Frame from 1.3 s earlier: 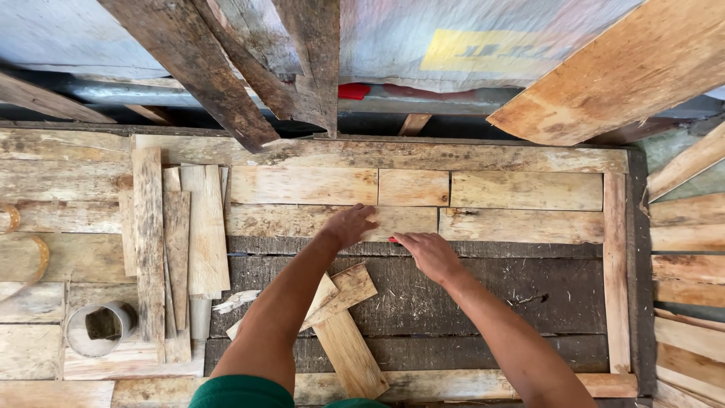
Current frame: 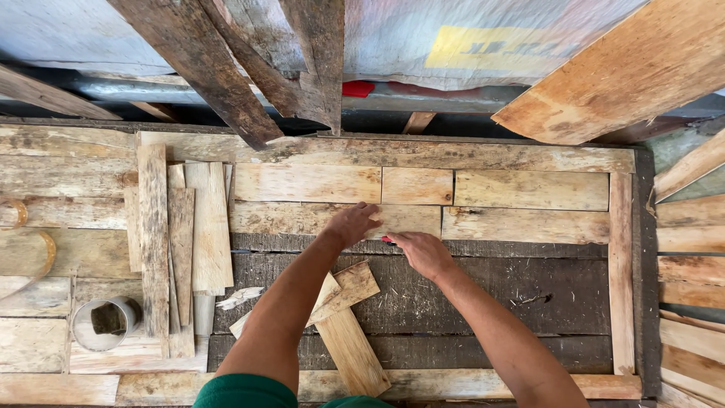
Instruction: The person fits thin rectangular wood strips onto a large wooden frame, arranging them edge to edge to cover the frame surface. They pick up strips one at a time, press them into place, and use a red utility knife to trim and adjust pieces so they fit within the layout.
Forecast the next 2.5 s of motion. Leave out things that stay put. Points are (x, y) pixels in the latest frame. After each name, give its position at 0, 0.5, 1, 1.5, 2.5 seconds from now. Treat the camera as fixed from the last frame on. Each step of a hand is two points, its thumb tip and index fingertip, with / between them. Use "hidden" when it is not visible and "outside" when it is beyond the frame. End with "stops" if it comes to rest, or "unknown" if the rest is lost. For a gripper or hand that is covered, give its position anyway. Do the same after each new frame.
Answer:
red utility knife: (387, 239) (386, 239) (387, 239) (391, 238) (405, 239)
right hand: (404, 247)/(387, 233) (406, 245)/(387, 233) (415, 244)/(390, 231) (418, 245)/(393, 232) (434, 245)/(409, 232)

